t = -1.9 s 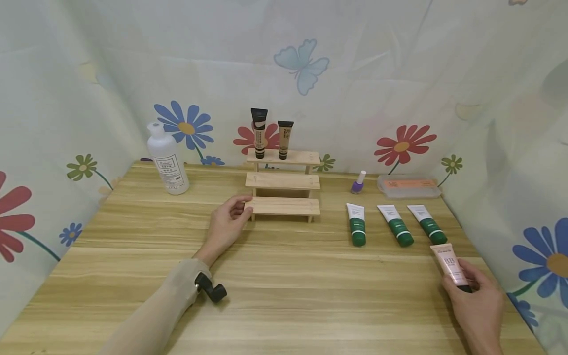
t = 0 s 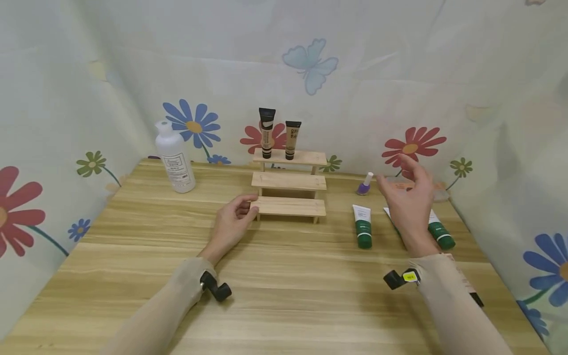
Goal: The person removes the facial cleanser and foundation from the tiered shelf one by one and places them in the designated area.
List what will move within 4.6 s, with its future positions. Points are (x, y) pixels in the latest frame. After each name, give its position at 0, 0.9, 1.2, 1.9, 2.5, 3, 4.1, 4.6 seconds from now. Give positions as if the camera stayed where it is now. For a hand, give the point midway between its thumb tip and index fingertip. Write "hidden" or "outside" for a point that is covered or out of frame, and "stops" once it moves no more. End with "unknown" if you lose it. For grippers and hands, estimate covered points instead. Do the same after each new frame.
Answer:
short tan foundation tube: (292, 139) (292, 139) (292, 139) (292, 137) (294, 137) (307, 141) (374, 167) (412, 195)
right hand: (380, 165) (317, 138) (299, 135) (285, 135) (288, 136) (300, 139) (367, 163) (403, 189)

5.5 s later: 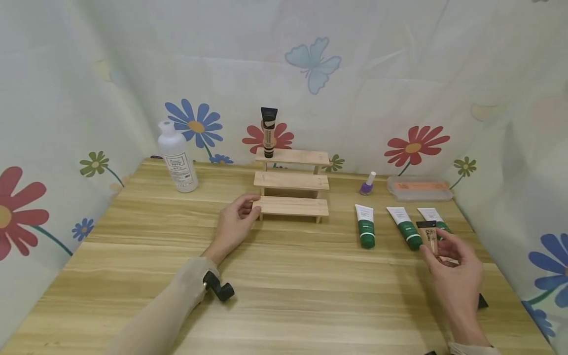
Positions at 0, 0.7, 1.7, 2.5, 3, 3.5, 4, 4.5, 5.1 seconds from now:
short tan foundation tube: (430, 243) (431, 264) (426, 274) hidden hidden (424, 279) stops
right hand: (420, 234) (420, 257) (421, 258) (410, 215) (368, 171) (323, 145) (286, 134) (269, 131) (264, 133)

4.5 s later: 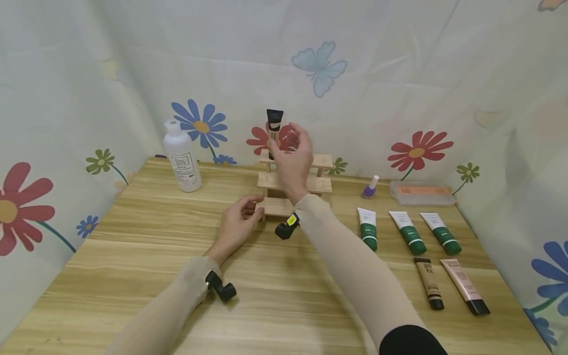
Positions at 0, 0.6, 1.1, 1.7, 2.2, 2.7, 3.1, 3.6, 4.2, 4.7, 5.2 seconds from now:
tall black and beige foundation tube: (274, 134) (274, 133) (282, 131) (312, 136) (361, 152) (390, 170) (400, 192) (400, 221) (394, 259) (390, 272) (387, 279)
right hand: (274, 133) (268, 135) (275, 132) (305, 138) (354, 153) (381, 170) (392, 189) (392, 214) (385, 248) (381, 263) (377, 269)

